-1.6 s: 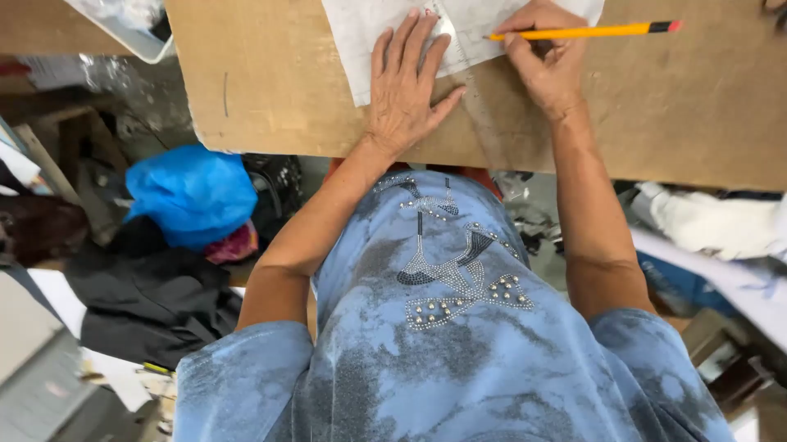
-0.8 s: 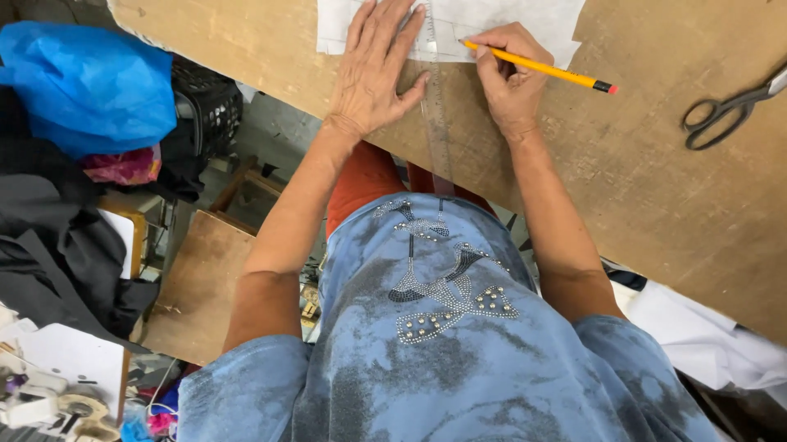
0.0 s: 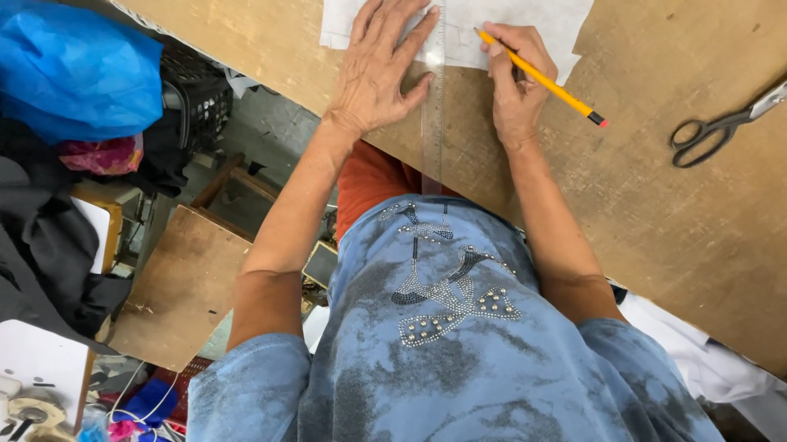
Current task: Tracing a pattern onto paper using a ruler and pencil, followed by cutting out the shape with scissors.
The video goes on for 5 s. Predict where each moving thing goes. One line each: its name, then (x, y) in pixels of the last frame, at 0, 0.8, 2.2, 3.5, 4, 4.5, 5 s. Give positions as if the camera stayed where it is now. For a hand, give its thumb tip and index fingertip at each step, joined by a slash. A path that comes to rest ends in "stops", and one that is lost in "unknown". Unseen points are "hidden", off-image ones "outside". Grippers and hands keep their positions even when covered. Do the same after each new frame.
yellow pencil: (541, 77) (539, 83) (543, 82) (544, 83) (542, 82) (542, 78) (473, 10)
clear plastic ruler: (434, 74) (447, 74) (455, 77) (454, 79) (450, 79) (450, 76) (444, 80)
left hand: (435, 71)/(437, 12) (452, 111)/(456, 79) (453, 114)/(458, 86) (451, 116)/(457, 90) (452, 120)/(459, 81) (475, 103)/(474, 60) (479, 106)/(466, 67)
right hand: (501, 43)/(486, 27) (499, 50)/(484, 29) (500, 47)/(485, 31) (497, 49)/(483, 34) (496, 48)/(482, 34) (497, 44)/(483, 30) (449, 19)/(450, 42)

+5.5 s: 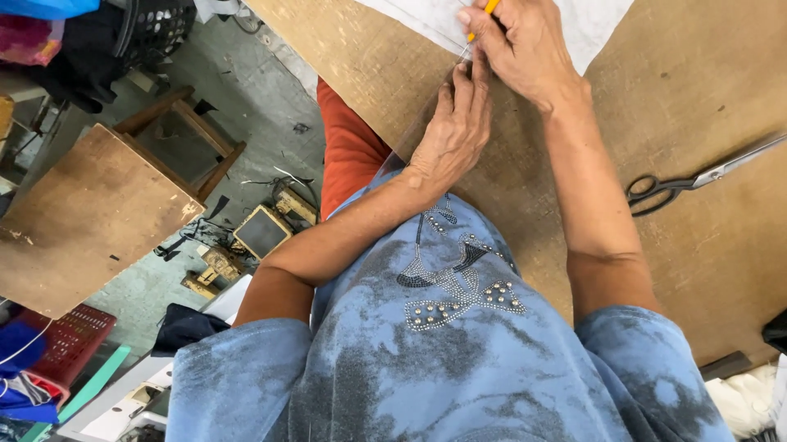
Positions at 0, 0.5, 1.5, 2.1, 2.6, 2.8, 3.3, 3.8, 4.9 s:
yellow pencil: (492, 5) (484, 19) (582, 71) (560, 82) (550, 87) (538, 95) (537, 96) (537, 96) (580, 112)
clear plastic ruler: (451, 71) (453, 70) (441, 59) (453, 75) (459, 73) (464, 68) stops
white pattern sheet with pencil lines: (457, 17) (457, 17) (457, 17) (497, 27) (495, 19) (494, 14) (487, 4) stops
left hand: (482, 111)/(480, 69) (479, 104)/(479, 64) (448, 69)/(458, 7) (460, 54)/(470, 7) (469, 53)/(472, 3) (475, 47)/outside stops
right hand: (465, 11)/(471, 36) outside/(487, 26) (529, 36)/(525, 26) (505, 45)/(495, 41) (501, 45)/(491, 45) (498, 48)/(488, 47) (498, 48)/(488, 46) (497, 48)/(487, 46) (540, 61)/(527, 52)

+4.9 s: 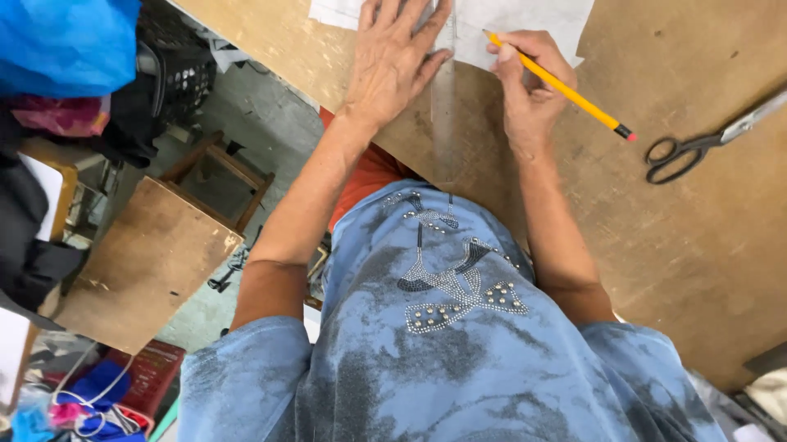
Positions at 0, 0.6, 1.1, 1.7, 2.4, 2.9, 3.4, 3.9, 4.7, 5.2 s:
yellow pencil: (559, 86) (533, 107) (480, 121) (476, 114) (474, 114) (469, 117) (468, 117) (469, 117) (470, 115) (477, 105)
clear plastic ruler: (444, 66) (415, 54) (413, 45) (416, 45) stops
left hand: (449, 46)/(448, 0) (422, 54)/(464, 7) (425, 50)/outside (430, 48)/outside (433, 48)/outside (435, 52)/(474, 1) stops
right hand: (509, 45)/(497, 39) (502, 58)/(495, 52) (460, 70)/(453, 60) (462, 53)/(454, 46) (460, 53)/(452, 46) (459, 53)/(452, 46) (458, 57)/(452, 49) (460, 57)/(452, 49) (461, 52)/(453, 45) (470, 41)/(463, 36)

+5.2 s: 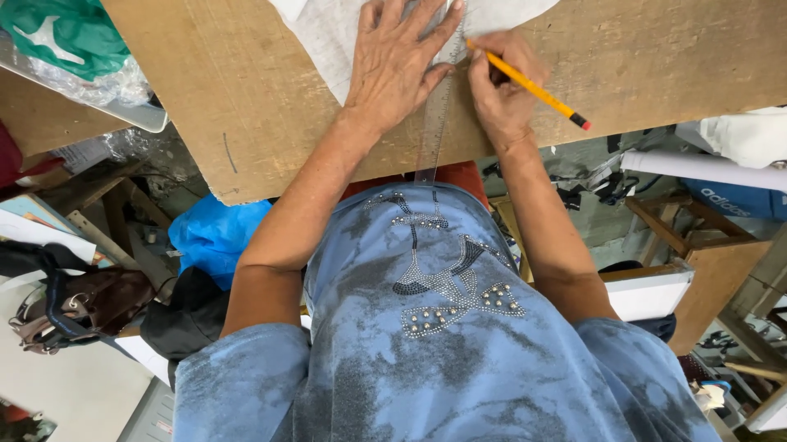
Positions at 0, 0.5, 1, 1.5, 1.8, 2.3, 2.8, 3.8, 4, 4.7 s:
yellow pencil: (526, 83) (529, 116) (497, 189) (521, 145) (638, 148) (672, 78) (664, 71) (670, 71) (648, 59) (607, 157)
clear plastic ruler: (440, 79) (437, 74) (427, 70) (437, 87) (613, 74) (660, 48) (659, 49) (661, 46) (643, 45) (551, 104)
white pattern sheet with pencil lines: (425, 25) (425, 25) (425, 25) (425, 25) (418, 31) outside outside outside outside outside
left hand: (451, 64)/(459, 5) (448, 61)/(446, 3) (407, 72)/(408, 33) (409, 67)/(410, 25) (446, 68)/outside (505, 50)/outside (568, 221)/(616, 199) (496, 57)/(516, 3) (458, 60)/(485, 13) (457, 41)/(461, 1)
right hand: (477, 45)/(469, 46) (469, 97)/(461, 100) (498, 193)/(487, 183) (480, 165)/(500, 167) (584, 145)/(603, 143) (638, 70)/(654, 69) (645, 74)/(641, 77) (645, 69)/(648, 74) (626, 74)/(663, 63) (586, 174)/(595, 159)

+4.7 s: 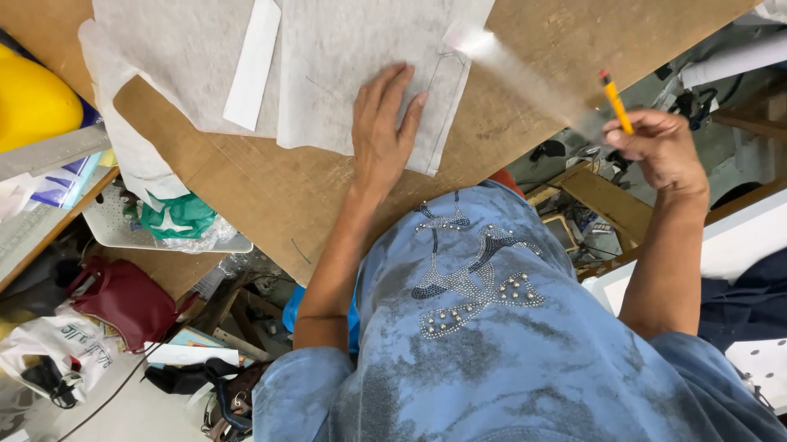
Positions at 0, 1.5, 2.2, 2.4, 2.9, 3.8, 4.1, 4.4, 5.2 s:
yellow pencil: (621, 113) (493, 109) (494, 104) stops
clear plastic ruler: (541, 92) (401, 1) outside outside (377, 1) (378, 3) (390, 4) stops
white pattern sheet with pencil lines: (371, 68) (430, 64) stops
left hand: (421, 98)/(410, 69) (477, 14)/outside (462, 12)/outside (461, 10)/outside (463, 13)/outside (465, 10)/outside (475, 14)/outside stops
right hand: (608, 137)/(609, 120) (509, 88)/(486, 70) (509, 84)/(487, 67) stops

